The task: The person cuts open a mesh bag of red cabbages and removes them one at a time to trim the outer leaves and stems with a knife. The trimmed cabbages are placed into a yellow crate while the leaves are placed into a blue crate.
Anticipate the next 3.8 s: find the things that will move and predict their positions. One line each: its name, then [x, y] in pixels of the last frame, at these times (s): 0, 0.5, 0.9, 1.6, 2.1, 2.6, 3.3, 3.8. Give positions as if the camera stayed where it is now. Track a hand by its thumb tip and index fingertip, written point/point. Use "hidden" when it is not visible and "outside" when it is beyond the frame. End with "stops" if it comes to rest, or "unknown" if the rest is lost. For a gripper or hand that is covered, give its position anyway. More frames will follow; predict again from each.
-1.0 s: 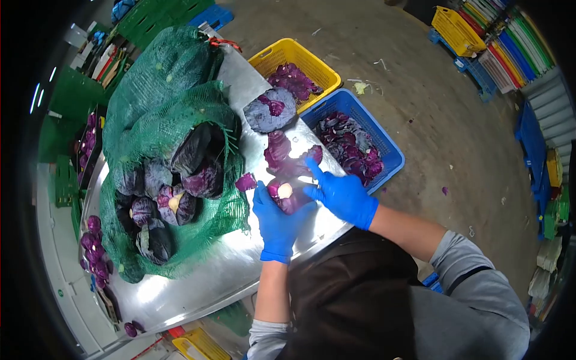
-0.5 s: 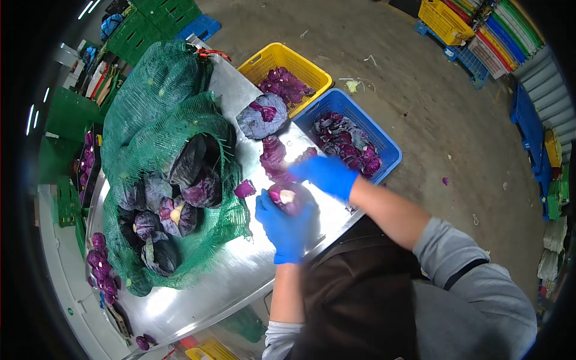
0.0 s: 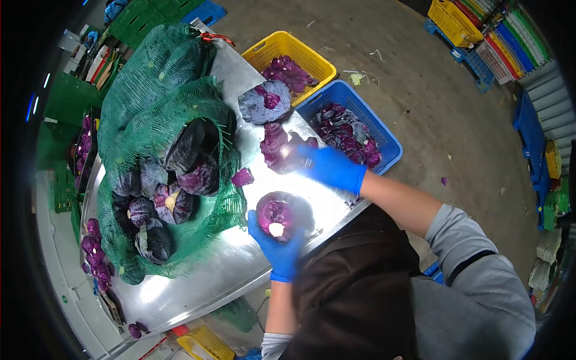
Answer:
peeled red cabbage: [278, 216] [276, 217] [269, 215] [273, 231] [273, 230] [254, 236] [246, 238] [246, 260]
knife: hidden [295, 166] [260, 200] hidden hidden [234, 250] hidden hidden
left hand: [304, 229]/[253, 213] [299, 231]/[253, 212] [280, 217]/[252, 200] [287, 245]/[251, 223] [285, 240]/[248, 214] [245, 236]/[239, 224] [221, 236]/[236, 221] [267, 250]/[253, 235]
right hand: [295, 173]/[293, 158] [301, 182]/[303, 172] [281, 206]/[283, 192] [308, 178]/[307, 159] [282, 192]/[281, 186] [250, 260]/[237, 244] [255, 215]/[246, 174] [257, 252]/[245, 234]

